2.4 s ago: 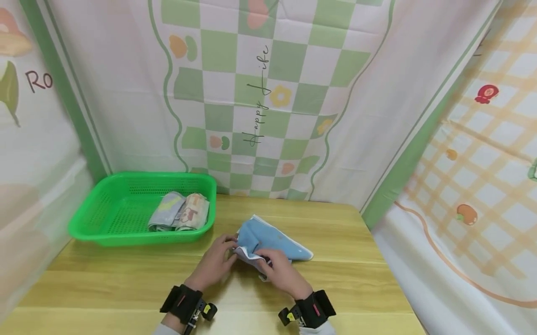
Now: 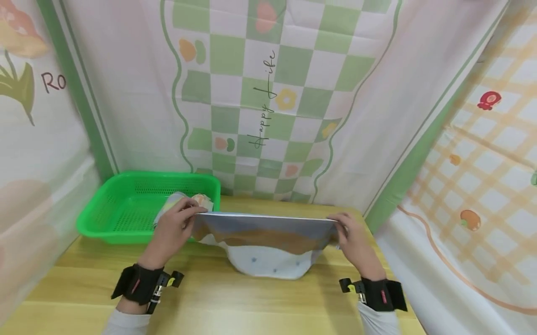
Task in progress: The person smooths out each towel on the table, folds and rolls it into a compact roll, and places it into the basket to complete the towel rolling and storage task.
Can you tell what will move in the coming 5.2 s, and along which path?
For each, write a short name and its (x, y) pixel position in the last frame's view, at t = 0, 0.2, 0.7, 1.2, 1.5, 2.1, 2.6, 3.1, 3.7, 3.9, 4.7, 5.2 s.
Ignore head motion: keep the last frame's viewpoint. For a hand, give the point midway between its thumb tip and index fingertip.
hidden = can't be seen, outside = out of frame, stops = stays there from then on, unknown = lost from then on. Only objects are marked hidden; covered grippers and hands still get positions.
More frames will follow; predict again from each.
blue patterned towel: (268, 242) (268, 243) (263, 278) (263, 284) (260, 285) (256, 288) (251, 291) (255, 292) (256, 279) (257, 268) (255, 265) (255, 270)
left hand: (209, 219) (209, 240) (216, 312) (225, 285) (216, 281) (207, 254) (201, 258) (201, 256) (198, 237) (197, 227) (189, 267) (190, 294)
right hand: (340, 224) (351, 236) (341, 292) (322, 284) (321, 291) (320, 260) (315, 258) (323, 264) (327, 250) (328, 242) (334, 264) (329, 288)

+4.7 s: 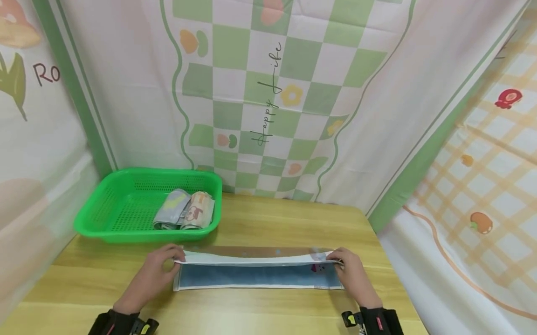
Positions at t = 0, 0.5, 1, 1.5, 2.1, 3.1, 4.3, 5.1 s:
left hand: (190, 269) (192, 296) (210, 266) (212, 263) (215, 282) (209, 274) (210, 267) (192, 282)
right hand: (339, 266) (333, 290) (324, 260) (327, 261) (322, 298) (335, 285) (331, 276) (334, 275)

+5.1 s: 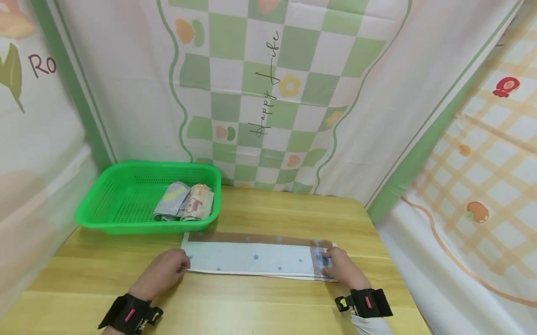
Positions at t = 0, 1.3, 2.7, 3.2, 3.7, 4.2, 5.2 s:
blue patterned towel: (260, 257) (268, 257) (279, 253) (275, 250) (254, 245) (241, 240) (249, 248)
left hand: (193, 273) (217, 259) (247, 245) (256, 228) (262, 220) (248, 220) (222, 248)
right hand: (332, 265) (350, 262) (324, 215) (300, 211) (258, 220) (246, 228) (279, 242)

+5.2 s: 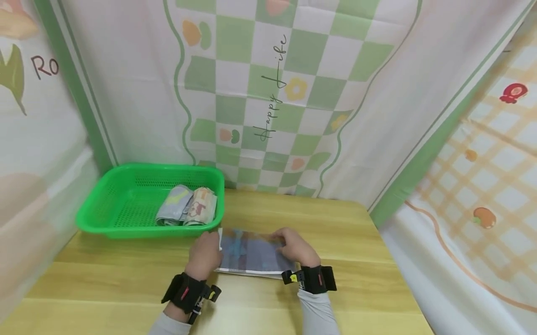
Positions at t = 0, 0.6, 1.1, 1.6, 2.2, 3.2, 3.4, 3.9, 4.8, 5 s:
blue patterned towel: (253, 253) (250, 250) (247, 253) (244, 247) (244, 242) (247, 242) (246, 241) (251, 241) stops
left hand: (227, 253) (255, 263) (249, 258) (242, 251) (239, 269) (243, 271) (244, 270) (245, 269) (248, 264) (249, 261)
right hand: (284, 246) (275, 255) (266, 267) (257, 285) (252, 286) (260, 271) (264, 271) (262, 269) (261, 263) (258, 260)

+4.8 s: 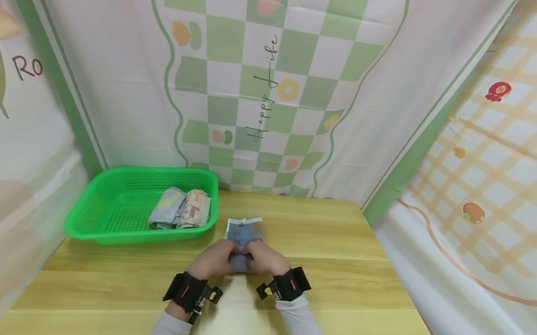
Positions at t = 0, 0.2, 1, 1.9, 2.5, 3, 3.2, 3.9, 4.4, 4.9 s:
blue patterned towel: (244, 242) (246, 244) (246, 244) (245, 252) (246, 258) (247, 258) (245, 257) (241, 249) (196, 197) (140, 187)
left hand: (243, 266) (244, 262) (251, 254) (251, 255) (249, 253) (253, 255) (250, 258) (248, 253) (195, 206) (141, 194)
right hand: (256, 264) (253, 262) (260, 251) (260, 259) (258, 259) (255, 256) (255, 259) (250, 252) (217, 199) (213, 213)

